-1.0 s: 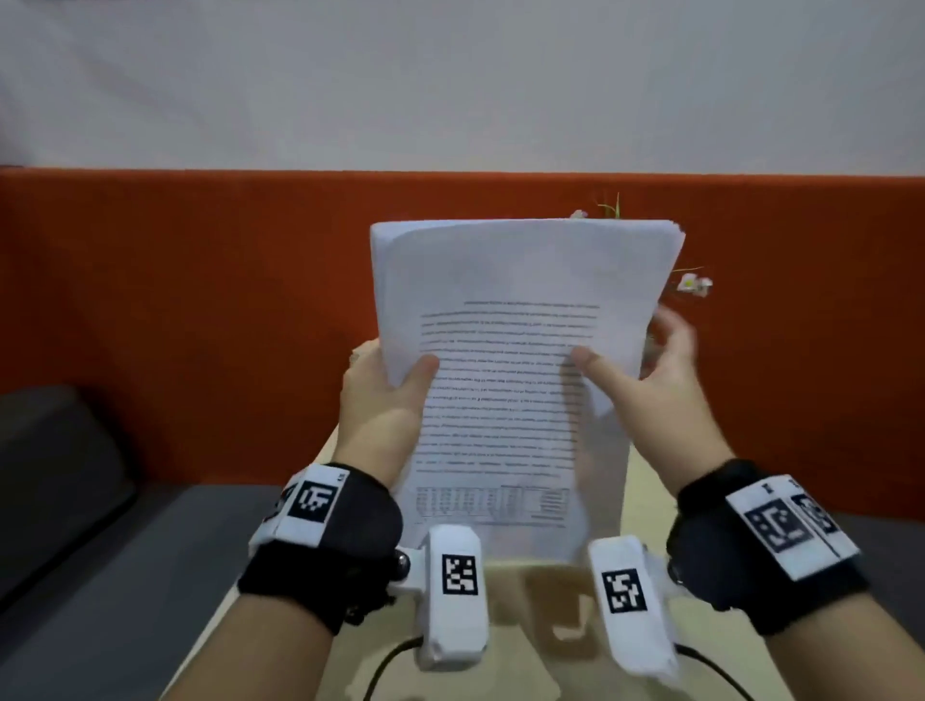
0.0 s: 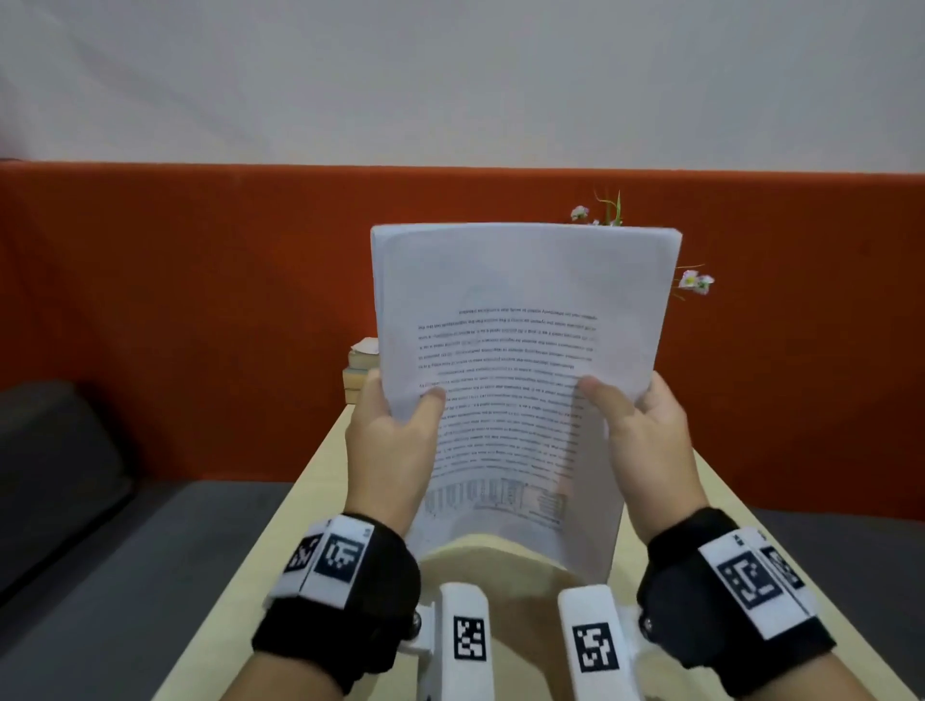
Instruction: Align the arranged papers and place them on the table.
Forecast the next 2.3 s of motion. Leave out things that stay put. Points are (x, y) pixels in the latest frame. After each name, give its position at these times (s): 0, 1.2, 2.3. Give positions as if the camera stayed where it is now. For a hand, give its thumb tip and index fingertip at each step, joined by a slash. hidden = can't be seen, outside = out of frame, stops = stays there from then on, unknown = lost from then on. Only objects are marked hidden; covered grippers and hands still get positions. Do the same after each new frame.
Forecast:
stack of printed white papers: (517, 393) (514, 460) (435, 458)
left hand: (436, 387)/(429, 370) (381, 449)/(389, 427) (316, 474)/(322, 468)
right hand: (583, 382)/(586, 357) (622, 447)/(620, 432) (531, 468)/(536, 462)

